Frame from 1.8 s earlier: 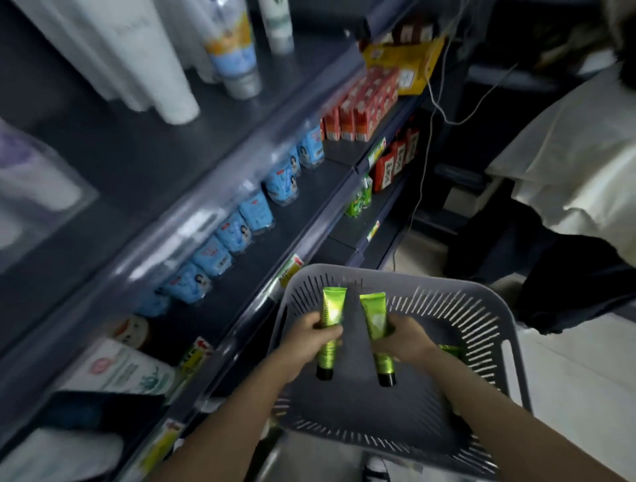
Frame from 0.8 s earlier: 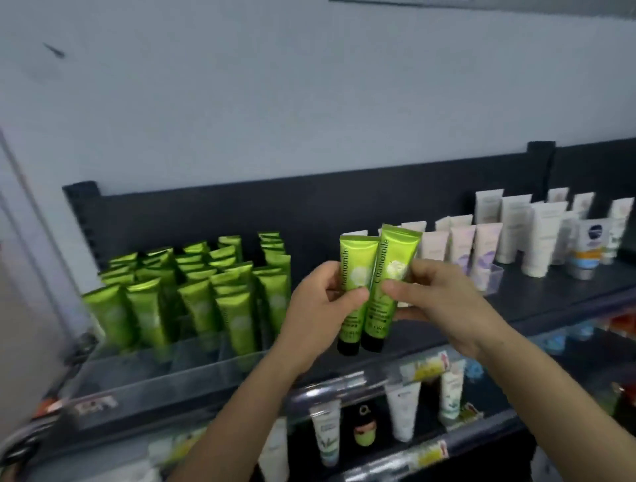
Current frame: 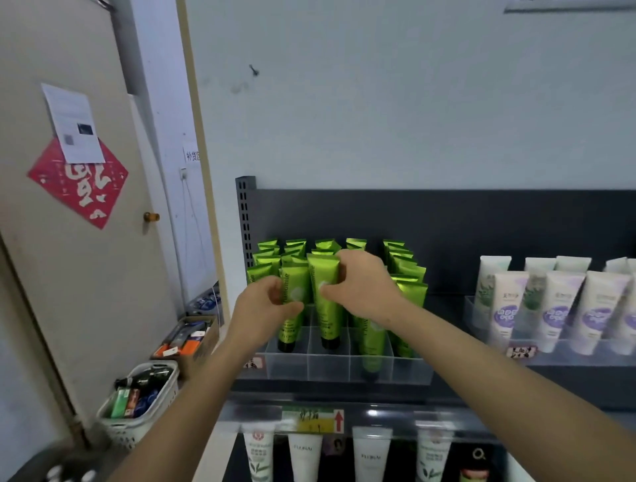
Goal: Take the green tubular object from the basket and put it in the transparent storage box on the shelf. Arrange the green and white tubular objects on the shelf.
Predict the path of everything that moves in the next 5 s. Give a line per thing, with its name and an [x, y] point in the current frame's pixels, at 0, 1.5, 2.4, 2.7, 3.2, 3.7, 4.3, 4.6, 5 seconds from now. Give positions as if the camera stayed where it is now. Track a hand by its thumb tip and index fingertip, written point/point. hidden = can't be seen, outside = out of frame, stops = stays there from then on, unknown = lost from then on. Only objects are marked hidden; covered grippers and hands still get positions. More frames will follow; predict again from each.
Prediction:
green tube with black cap: [292, 306] hidden hidden hidden hidden hidden hidden [281, 320] [281, 320]
green tube with black cap: [327, 300] hidden hidden hidden hidden hidden hidden [330, 321] [330, 321]
green tube with black cap: outside outside outside outside outside outside outside [516, 305] [362, 251]
left hand: [303, 304]/[289, 300] [571, 352]/[560, 312] outside outside outside outside outside [545, 286]/[549, 267] [369, 222]/[374, 212]
right hand: [321, 283]/[338, 280] [599, 333]/[601, 310] outside outside outside outside outside [533, 311]/[529, 291] [425, 274]/[427, 252]

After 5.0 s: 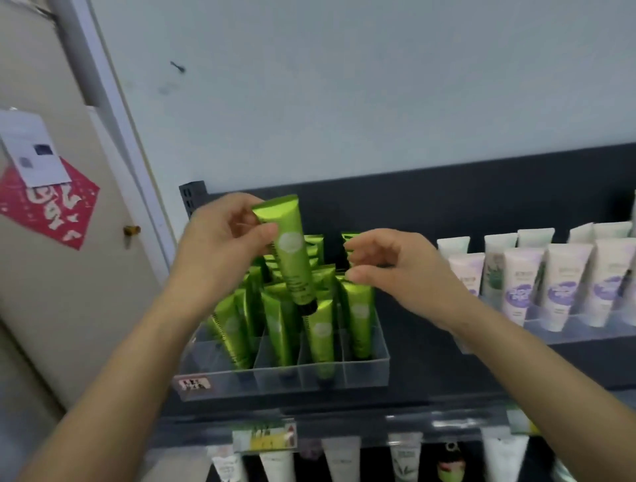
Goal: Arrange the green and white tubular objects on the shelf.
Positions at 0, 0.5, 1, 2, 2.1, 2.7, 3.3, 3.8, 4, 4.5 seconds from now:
green tube with black cap: [289, 253] [167, 256] [147, 246] [198, 329] stops
left hand: [275, 225]/[275, 214] [141, 231]/[139, 227] [110, 225]/[109, 216] [227, 249]/[221, 234] [266, 234]/[262, 220] [301, 244]/[309, 240] [313, 227]/[310, 230] [306, 235]/[305, 234] [311, 228]/[310, 226] [305, 245]/[304, 245]
right hand: [344, 275]/[343, 250] [323, 246]/[317, 239] [291, 247]/[285, 242] [333, 220]/[326, 214] [345, 211]/[338, 206] [346, 230]/[350, 226] [353, 228]/[354, 227] [355, 232]/[355, 235] [356, 222]/[357, 221] [352, 239]/[350, 236]

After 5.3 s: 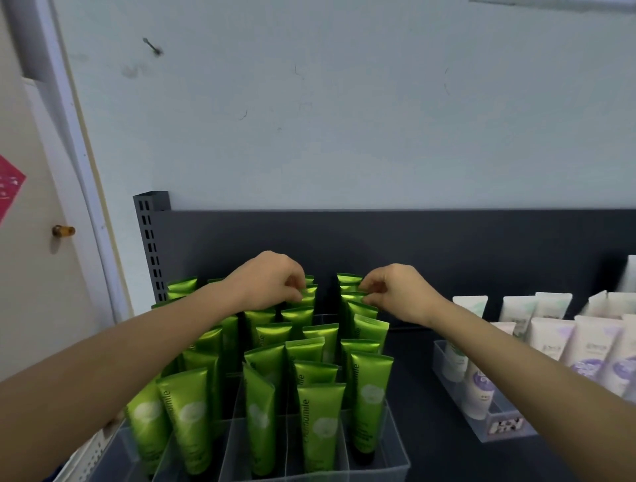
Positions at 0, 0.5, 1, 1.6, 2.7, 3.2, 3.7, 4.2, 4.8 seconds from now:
left hand: [303, 295]/[304, 287] [299, 310]/[306, 303] [331, 327]/[328, 323] [320, 330]/[325, 319] [316, 350]/[314, 336] [335, 385]/[330, 367] [341, 396]/[334, 377] [335, 368]/[323, 370] [309, 362]/[309, 356]
right hand: [363, 296]/[360, 287] [360, 316]/[359, 316] [369, 330]/[367, 319] [368, 329]/[360, 308] [383, 344]/[389, 355] [372, 350]/[381, 352] [391, 372]/[401, 384] [353, 376]/[354, 363] [312, 404]/[314, 412]

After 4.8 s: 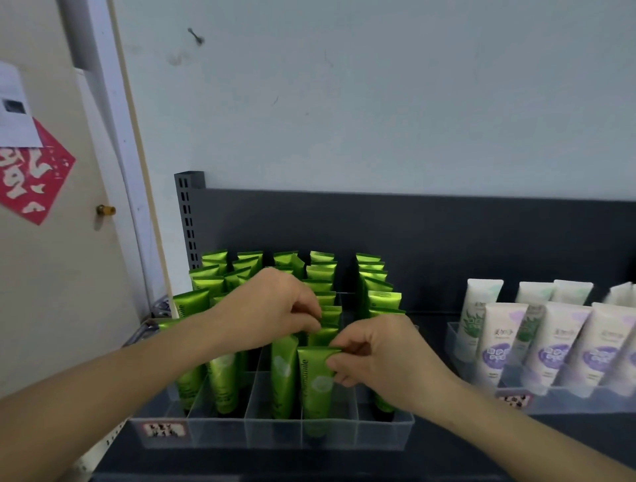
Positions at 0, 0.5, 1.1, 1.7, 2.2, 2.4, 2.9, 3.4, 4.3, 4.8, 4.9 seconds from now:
green tube with black cap: [284, 376] [284, 376] [284, 376] [284, 376] [284, 376] [284, 376] [284, 376] [284, 376] [271, 363] [275, 367] [275, 367]
left hand: [327, 321]/[328, 318] [300, 280]/[304, 279] [270, 283]/[276, 282] [259, 290]/[259, 285] [273, 289]/[272, 289] [279, 282]/[283, 282] [268, 276]/[271, 276] [234, 299]/[235, 293] [224, 322]/[224, 312] [244, 276]/[251, 267] [251, 282]/[259, 275]
right hand: [328, 356]/[330, 363] [386, 278]/[386, 274] [384, 279]/[376, 276] [314, 270]/[305, 265] [309, 275]/[303, 274] [299, 283]/[293, 284] [289, 301]/[286, 295] [261, 313]/[265, 306] [245, 330]/[262, 321] [277, 277]/[278, 272] [278, 284]/[281, 280]

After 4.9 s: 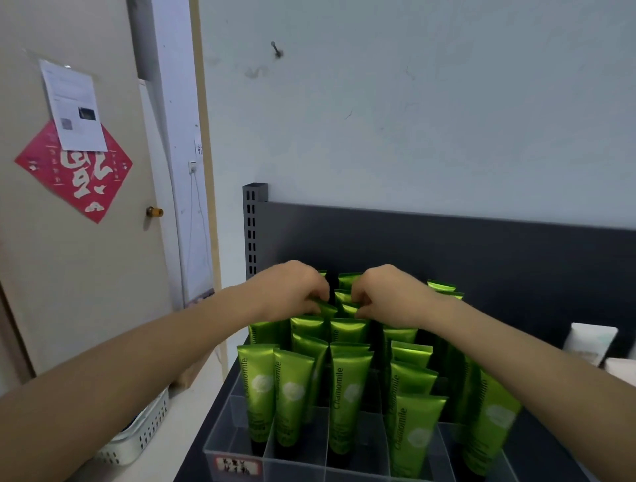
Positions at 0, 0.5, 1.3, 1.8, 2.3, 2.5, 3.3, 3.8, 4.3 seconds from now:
left hand: [323, 306]/[328, 298] [325, 302]/[315, 301] [317, 284]/[313, 285] [311, 277]/[316, 274] [318, 279]/[316, 274] [313, 261]/[309, 267] [281, 268]/[284, 264] [279, 274]/[282, 271] [273, 275]/[275, 271]
right hand: [351, 310]/[353, 305] [343, 304]/[345, 302] [351, 286]/[349, 283] [350, 277]/[351, 279] [354, 285]/[360, 285] [344, 284]/[343, 281] [314, 274]/[318, 275] [313, 281]/[317, 278] [311, 283]/[316, 282]

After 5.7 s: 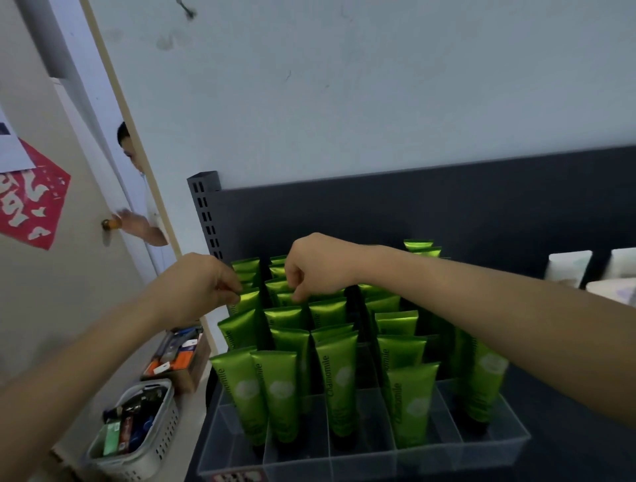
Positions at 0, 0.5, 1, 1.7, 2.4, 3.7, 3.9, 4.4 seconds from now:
green tube with black cap: [243, 396] [243, 396] [243, 396] [243, 396] [223, 404] stops
left hand: [242, 296]/[245, 292] [241, 294]/[245, 291] [247, 295]/[241, 296] [230, 311]/[235, 294] [214, 369]/[220, 365] [250, 290]/[251, 286] [241, 291]/[241, 288] [244, 295]/[244, 285]
right hand: [287, 294]/[292, 287] [278, 293]/[286, 292] [276, 279]/[284, 276] [270, 316]/[271, 306] [263, 330]/[270, 328] [276, 282]/[278, 290] [280, 274]/[282, 283] [298, 272]/[296, 276]

